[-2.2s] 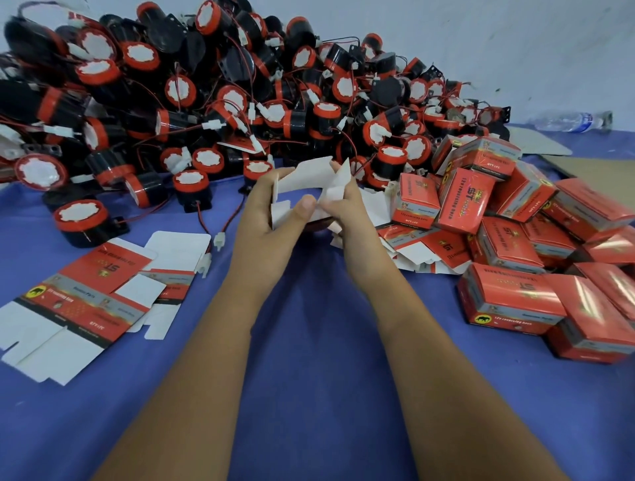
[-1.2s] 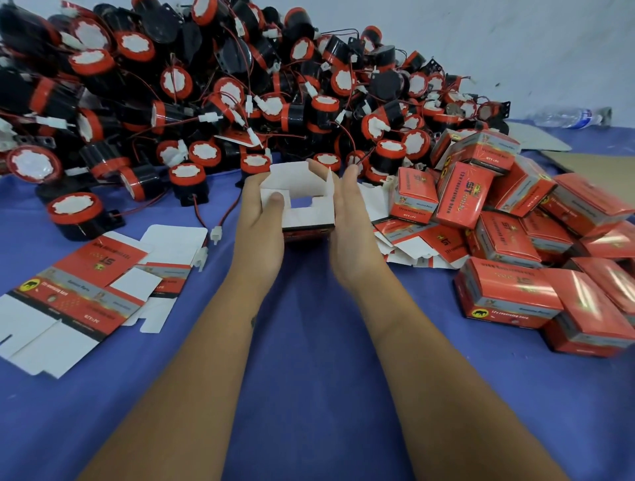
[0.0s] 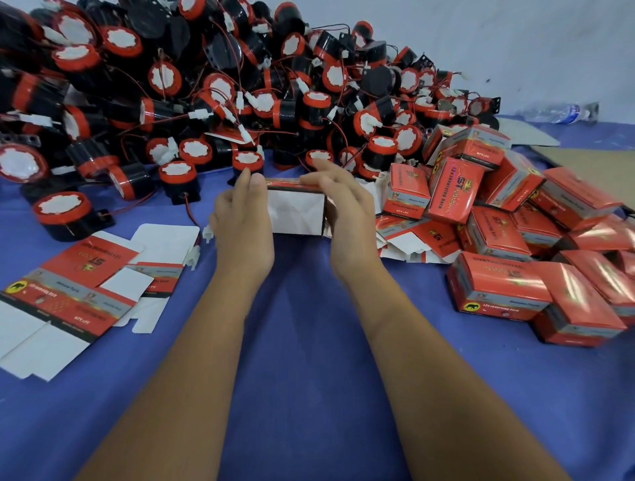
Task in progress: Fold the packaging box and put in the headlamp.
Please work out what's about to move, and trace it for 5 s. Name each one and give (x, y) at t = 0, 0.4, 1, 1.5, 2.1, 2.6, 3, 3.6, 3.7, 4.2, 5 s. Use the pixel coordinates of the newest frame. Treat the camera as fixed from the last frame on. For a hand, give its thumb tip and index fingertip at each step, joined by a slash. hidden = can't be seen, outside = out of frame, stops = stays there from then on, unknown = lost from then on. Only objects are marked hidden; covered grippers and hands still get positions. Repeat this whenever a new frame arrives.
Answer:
red packaging box: (294, 206) (271, 188) (257, 166) (229, 162) (234, 156) (238, 158) (227, 156) (288, 186) (287, 185) (276, 184) (292, 196)
black and red headlamp: hidden hidden hidden (281, 210) (290, 249) (280, 210) (297, 198) (302, 181) (295, 186) (268, 195) (277, 201)
left hand: (256, 185)/(264, 182) (248, 179)/(263, 178) (252, 175)/(242, 176) (214, 174)/(222, 169) (239, 168)/(238, 172) (254, 179)/(215, 171) (240, 169)/(218, 170) (300, 219)/(277, 187) (299, 221)/(275, 187) (265, 189)/(243, 163) (276, 200)/(270, 171)
right hand: (317, 184)/(301, 183) (326, 180)/(328, 158) (352, 152)/(351, 149) (344, 214)/(326, 202) (337, 193)/(326, 171) (270, 223)/(277, 190) (283, 204)/(298, 183) (296, 201)/(302, 171) (295, 205)/(292, 181) (299, 193)/(281, 175) (306, 182)/(301, 184)

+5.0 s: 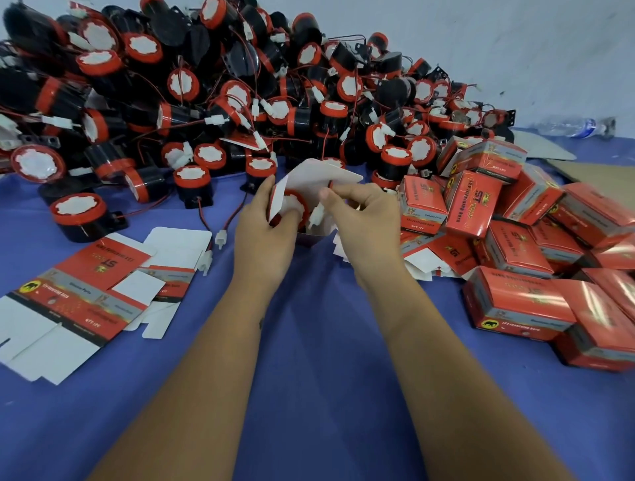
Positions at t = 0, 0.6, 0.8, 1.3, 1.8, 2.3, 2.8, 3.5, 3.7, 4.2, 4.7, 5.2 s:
red packaging box: (306, 203) (306, 207) (301, 209) (301, 215) (299, 230) (303, 228) (304, 231) (299, 228) (307, 219) (441, 173) (448, 174) (448, 174)
stack of flat box blanks: (422, 255) (422, 255) (422, 255) (422, 255) (422, 255) (422, 255) (422, 255) (422, 255) (422, 255) (422, 255) (363, 228) (391, 235)
left hand: (290, 207)/(284, 178) (294, 206)/(285, 190) (287, 207)/(287, 186) (280, 215)/(287, 182) (263, 219)/(285, 203) (288, 220)/(293, 198) (288, 219)/(297, 203) (296, 225)/(294, 220) (293, 222)/(296, 212) (275, 222)/(290, 214) (349, 233)/(341, 210) (381, 220)/(370, 233)
right hand: (321, 190)/(316, 192) (323, 217)/(327, 196) (326, 216)/(319, 205) (316, 215)/(309, 221) (328, 223)/(307, 207) (315, 222)/(309, 205) (316, 220)/(312, 208) (317, 229)/(313, 236) (312, 235)/(319, 220) (425, 176)/(450, 171) (379, 209)/(369, 196) (400, 204)/(392, 193)

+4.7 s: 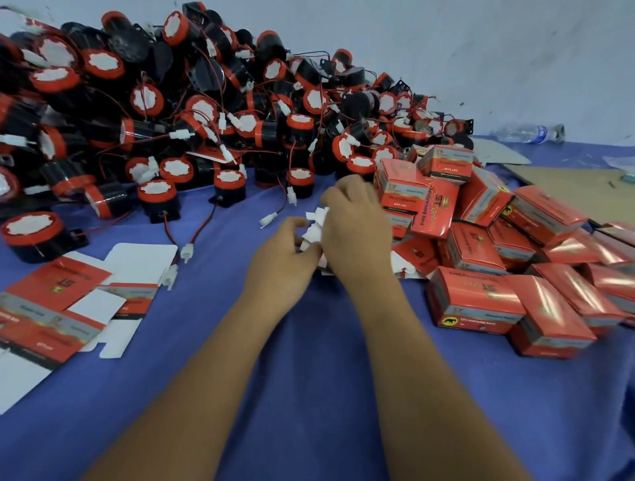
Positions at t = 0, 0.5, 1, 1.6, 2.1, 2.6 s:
stack of flat box blanks: (317, 236) (345, 239) (361, 228) (346, 237) (255, 239) (246, 232)
red packaging box: hidden hidden hidden hidden (273, 219) (293, 231)
left hand: (315, 241)/(308, 219) (347, 227)/(336, 240) (363, 214)/(359, 218) (344, 234)/(352, 234) (237, 229)/(200, 205) (252, 230)/(225, 204)
right hand: (342, 217)/(332, 205) (364, 211)/(356, 201) (367, 197)/(362, 181) (356, 196)/(341, 192) (307, 230)/(306, 219) (318, 224)/(321, 219)

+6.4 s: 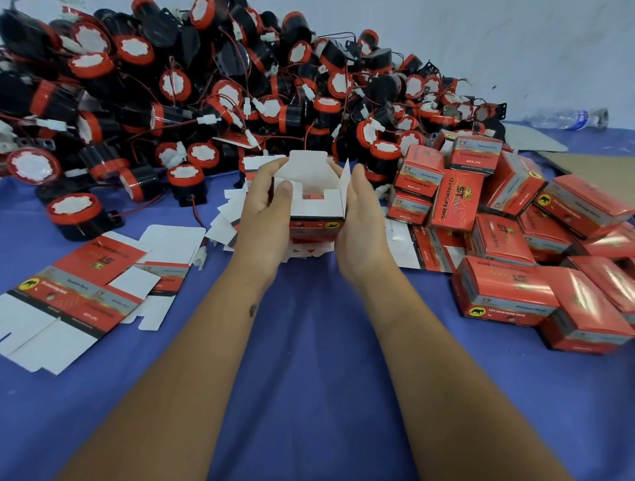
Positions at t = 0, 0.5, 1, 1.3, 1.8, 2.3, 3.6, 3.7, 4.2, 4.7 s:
red packaging box: (313, 200) (316, 209) (309, 200) (319, 191) (300, 177) (285, 171) (281, 172) (280, 173) (287, 188) (292, 182)
black and red headlamp: (384, 156) (384, 156) (384, 156) (384, 156) (384, 156) hidden (353, 145) (349, 138) (301, 182) (288, 197)
left hand: (283, 178)/(291, 151) (296, 196)/(309, 190) (296, 192)/(290, 166) (311, 175)/(270, 144) (304, 180)/(270, 162) (304, 187)/(267, 171) (303, 190)/(261, 175) (302, 188)/(261, 174) (306, 215)/(284, 190) (308, 207)/(284, 184)
right hand: (343, 164)/(313, 161) (333, 195)/(314, 178) (327, 183)/(316, 176) (340, 181)/(326, 167) (336, 191)/(338, 149) (356, 159)/(396, 123) (334, 152)/(368, 137) (329, 146)/(365, 127) (295, 201)/(307, 157) (299, 197)/(296, 195)

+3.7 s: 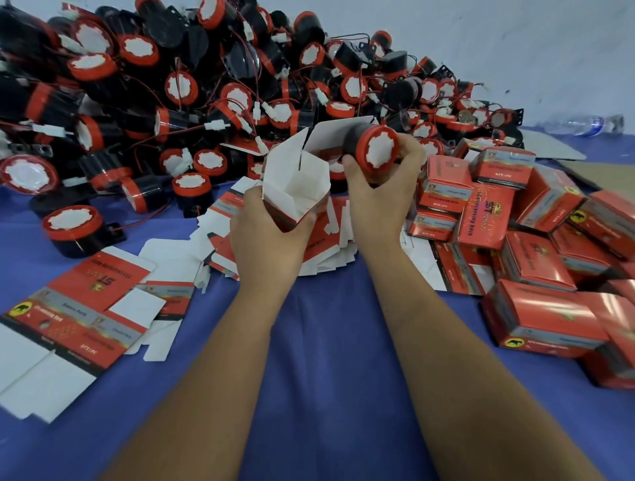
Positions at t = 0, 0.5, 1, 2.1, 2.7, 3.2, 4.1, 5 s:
red packaging box: (296, 186) (318, 214) (326, 209) (336, 231) (325, 230) (333, 247) stops
black and red headlamp: (373, 150) (323, 199) (307, 215) (302, 224) (300, 220) (301, 224) hidden hidden
left hand: (320, 203)/(274, 186) (324, 232)/(299, 204) (327, 224)/(299, 197) (314, 217)/(309, 190) (314, 212)/(286, 189) (281, 199)/(306, 197) (284, 217)/(301, 196) (306, 232)/(313, 206)
right hand: (350, 158)/(390, 137) (314, 218)/(327, 171) (317, 213)/(312, 210) (326, 210)/(321, 187) (336, 215)/(339, 199) (325, 215)/(318, 211) (314, 236)/(318, 215) (330, 227)/(331, 216)

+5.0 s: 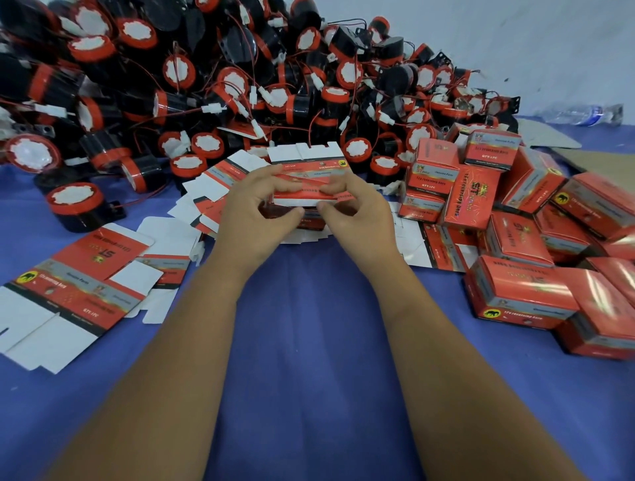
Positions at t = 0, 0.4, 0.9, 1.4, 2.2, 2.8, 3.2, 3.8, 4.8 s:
red packaging box: (306, 198) (302, 198) (311, 198) (330, 198) (440, 201) stops
red packaging box: hidden hidden hidden hidden (275, 194) (281, 188) (327, 166) (315, 189) (327, 191)
left hand: (298, 209)/(304, 184) (282, 207)/(291, 195) (287, 215)/(294, 210) (281, 212)/(304, 204) (305, 222)/(295, 202) (281, 187)/(274, 158) (242, 162)/(225, 129) (273, 175)/(284, 174) (317, 225)/(300, 157)
right hand: (321, 205)/(322, 195) (318, 206)/(312, 196) (305, 221)/(305, 220) (303, 220)/(323, 185) (349, 199)/(354, 180) (311, 221)/(307, 172) (336, 175)/(327, 153) (353, 172)/(393, 157) (373, 174)/(369, 196)

